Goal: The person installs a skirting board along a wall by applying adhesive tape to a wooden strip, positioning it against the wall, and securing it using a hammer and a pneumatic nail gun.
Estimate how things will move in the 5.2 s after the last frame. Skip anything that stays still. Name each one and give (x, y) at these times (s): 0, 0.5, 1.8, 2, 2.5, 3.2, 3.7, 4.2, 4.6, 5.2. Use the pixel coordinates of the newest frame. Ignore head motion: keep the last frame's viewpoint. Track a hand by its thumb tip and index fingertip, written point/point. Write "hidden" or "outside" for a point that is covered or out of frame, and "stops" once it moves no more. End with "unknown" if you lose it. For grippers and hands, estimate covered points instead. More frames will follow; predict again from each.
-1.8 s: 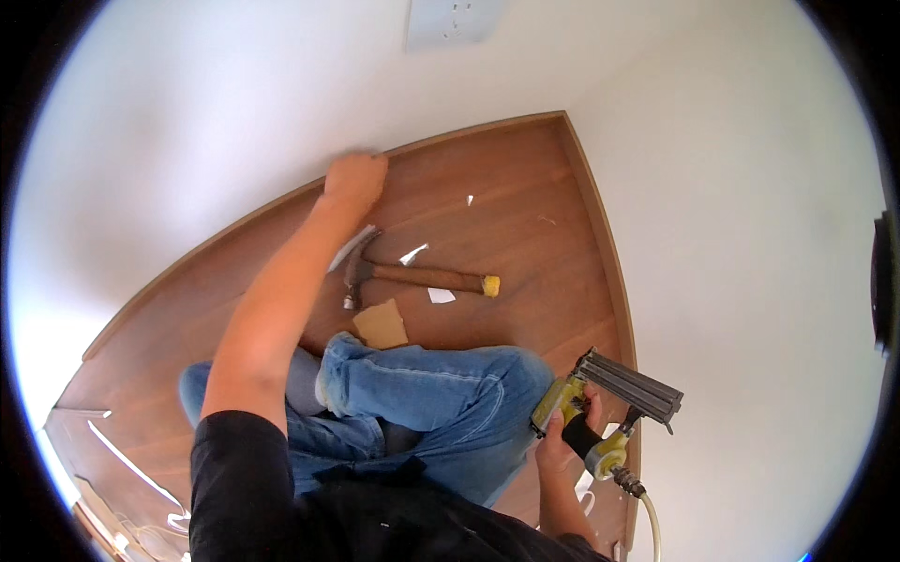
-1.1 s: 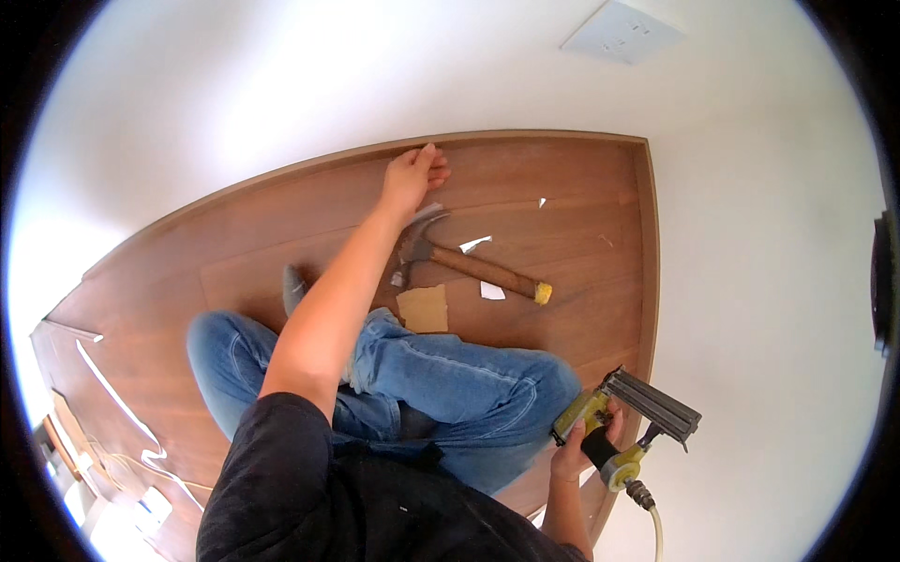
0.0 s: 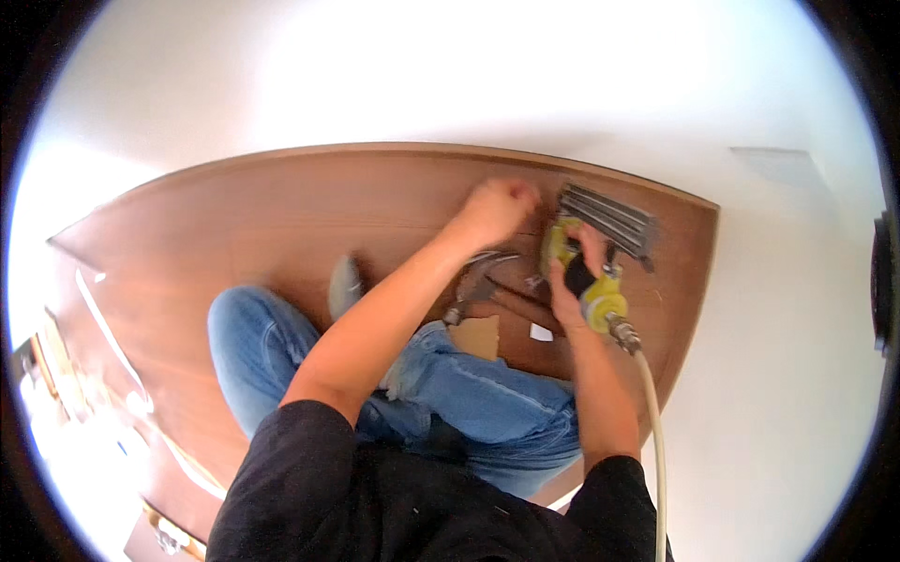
yellow-green pneumatic nail gun: (591, 256) (581, 239) (580, 245) (581, 245) (576, 243) (647, 393) (642, 387) (694, 266) (698, 252) (697, 255)
cream air hose: (658, 450) (661, 438) (649, 441) (653, 439) (619, 451) (641, 548) (659, 531) (708, 433) (715, 424) (733, 422)
left hand: (541, 217)/(533, 209) (540, 158)/(542, 179) (522, 208)/(527, 183) (522, 209)/(527, 186) (518, 211)/(520, 189) (596, 206)/(603, 188) (638, 225)/(645, 206) (647, 221)/(646, 208) (654, 223)/(652, 206) (656, 223)/(648, 209)
right hand: (554, 263)/(571, 231) (544, 254)/(563, 222) (542, 255)/(563, 228) (544, 255)/(563, 228) (548, 260)/(579, 229) (614, 378)/(652, 371) (610, 375)/(645, 360) (671, 274)/(690, 254) (673, 263)/(689, 242) (673, 262)/(691, 245)

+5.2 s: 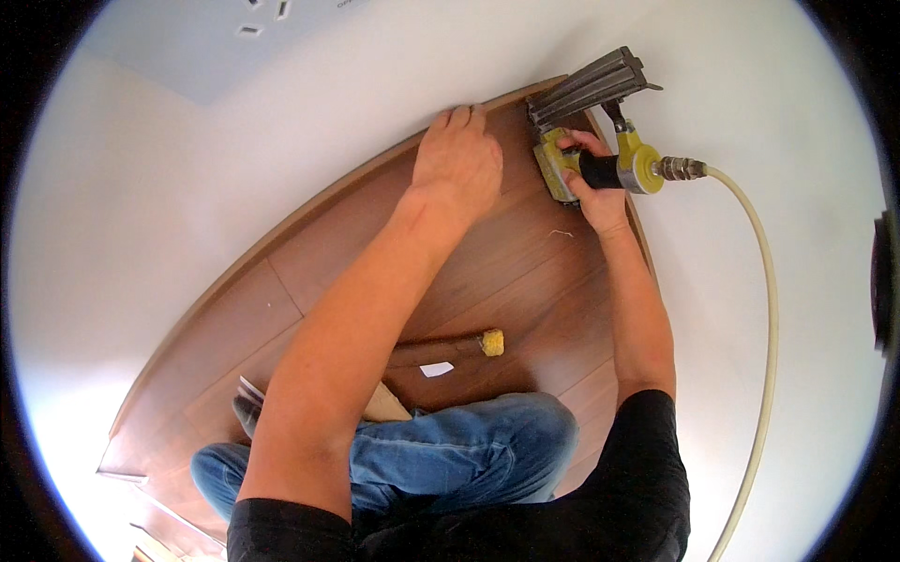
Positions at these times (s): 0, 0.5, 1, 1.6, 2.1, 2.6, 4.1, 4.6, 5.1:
yellow-green pneumatic nail gun: (591, 140) (589, 141) (596, 176) (638, 395) (629, 442) (676, 465) (436, 243) (409, 240) (404, 260)
claw hammer with yellow-tipped handle: (426, 351) (426, 351) (426, 351) (426, 351) (411, 330) (212, 430) (191, 445) stops
cream air hose: (772, 330) (775, 330) (746, 384) (711, 548) outside outside outside outside outside
left hand: (489, 153)/(477, 143) (485, 157)/(475, 141) (488, 155)/(476, 148) (411, 235)/(412, 202) (371, 356)/(357, 323) (221, 464)/(197, 456) (231, 495)/(218, 491) outside (269, 552)/(261, 551)
right hand: (565, 173)/(571, 135) (566, 176)/(572, 137) (571, 211)/(585, 166) (592, 412)/(631, 374) (571, 471)/(616, 423) (638, 534)/(684, 473) (418, 220)/(412, 208) (388, 233)/(375, 229) (379, 254)/(389, 251)

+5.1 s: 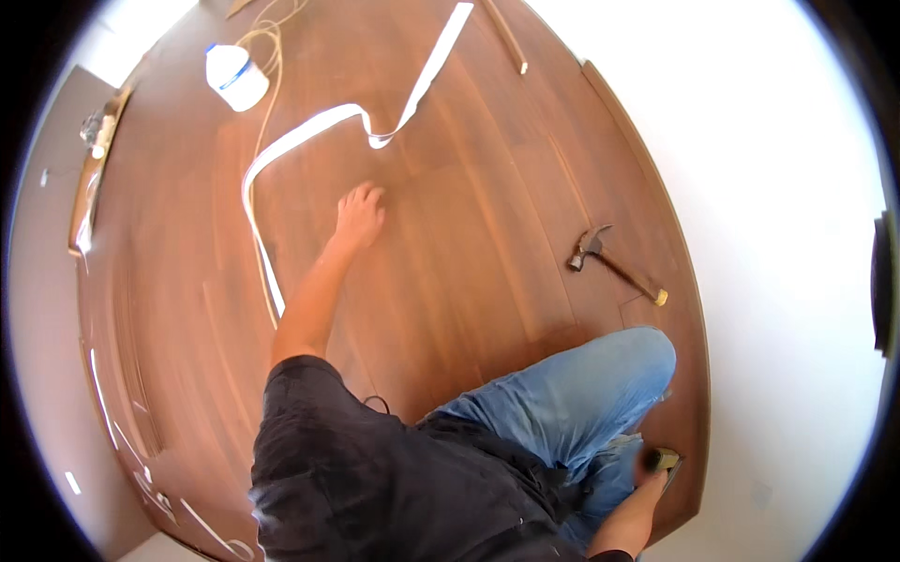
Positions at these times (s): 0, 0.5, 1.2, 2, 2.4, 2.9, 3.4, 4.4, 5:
yellow-green pneumatic nail gun: (664, 465) (673, 452) (689, 425) stops
claw hammer with yellow-tipped handle: (616, 267) (616, 264) (658, 216) stops
long wooden skirting strip: (503, 34) (503, 34) (503, 34) (503, 34) outside outside outside outside outside
left hand: (379, 208)/(378, 191) (417, 137)/(412, 117) (420, 144)/(425, 123) (350, 88)/(354, 75) (337, 107)/(345, 86) (421, 58)/(431, 51) (554, 41)/(556, 41) (554, 43)/(557, 41) (558, 53)/(559, 53)
right hand: (668, 453)/(659, 449) (644, 274)/(649, 273) (629, 272)/(642, 271) (531, 62)/(555, 62) (531, 64)/(543, 68) (553, 59)/(562, 60) (576, 61)/(586, 61) (579, 76)/(594, 77) (581, 82)/(594, 82)

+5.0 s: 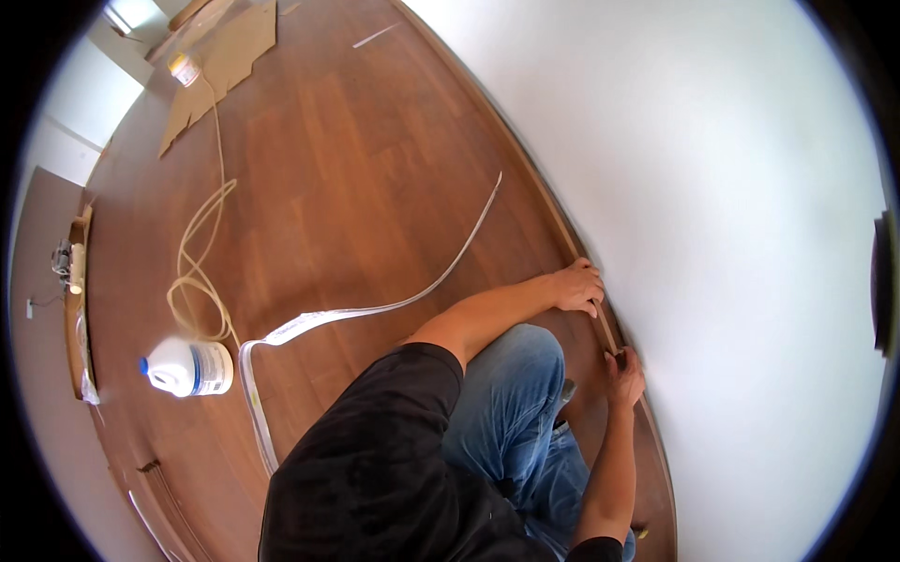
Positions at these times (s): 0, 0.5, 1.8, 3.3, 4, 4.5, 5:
long wooden skirting strip: (523, 166) (558, 201) (560, 207) (539, 172) (547, 187) (545, 188) (564, 181)
left hand: (594, 318)/(595, 305) (598, 309)/(598, 298) (592, 301)/(593, 289) (540, 172)/(518, 157) (530, 157)/(514, 145) (533, 171)/(513, 156) (605, 267)/(607, 247)
right hand: (612, 355)/(626, 348) (616, 350)/(625, 348) (613, 348)/(618, 343) (643, 376)/(633, 376) (640, 373)/(633, 373) (630, 359)/(617, 360) (643, 409)/(645, 407)

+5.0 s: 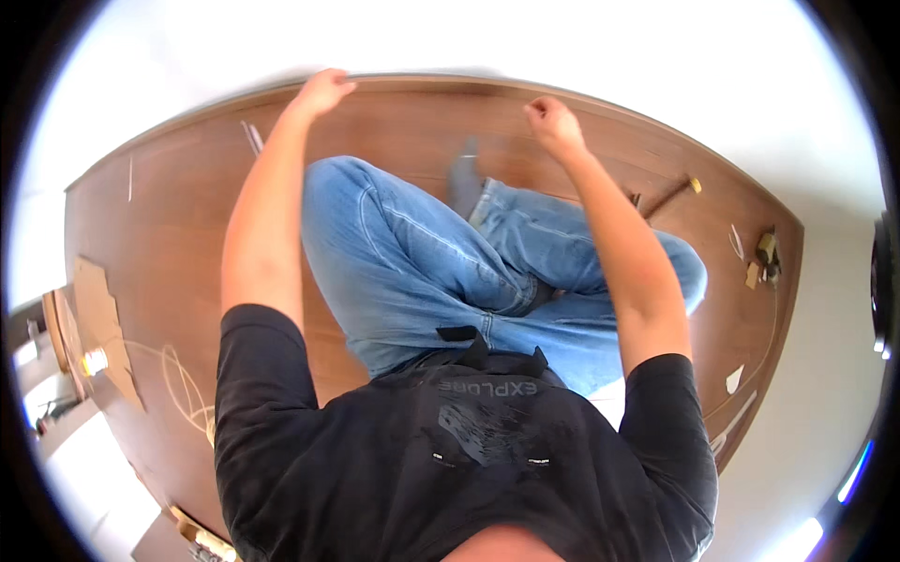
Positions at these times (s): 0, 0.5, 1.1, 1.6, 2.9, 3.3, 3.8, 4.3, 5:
long wooden skirting strip: (274, 94) (287, 107) (301, 108) (304, 108) (303, 107) (300, 107) (275, 109) (292, 107) (284, 108)
left hand: (358, 85)/(350, 75) (440, 108)/(443, 93) (434, 109)/(434, 101) (435, 108)/(433, 101) (432, 105)/(430, 101) stops
right hand: (528, 109)/(535, 108) (455, 109)/(459, 95) (451, 114)/(459, 106) (450, 114)/(459, 103) (453, 112)/(460, 104) (454, 110)/(461, 102) (511, 97)/(516, 102) (520, 101)/(525, 113) (521, 99)/(522, 110)

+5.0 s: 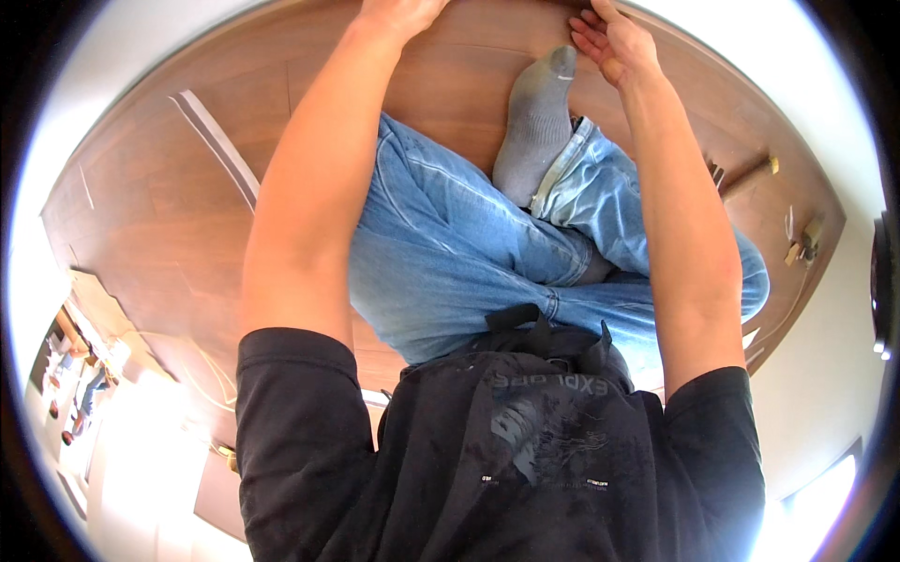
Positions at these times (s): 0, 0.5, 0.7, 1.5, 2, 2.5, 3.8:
claw hammer with yellow-tipped handle: (742, 180) (742, 180) (742, 180) (742, 180) (742, 180) (738, 176) outside
long wooden skirting strip: (225, 28) (270, 5) (274, 2) (252, 4) (256, 13) stops
left hand: outside outside outside/(466, 17) outside outside outside outside
right hand: outside/(589, 8) outside/(592, 13) outside/(586, 9) outside/(588, 11) (615, 82)/(615, 63) (718, 193)/(713, 177) outside

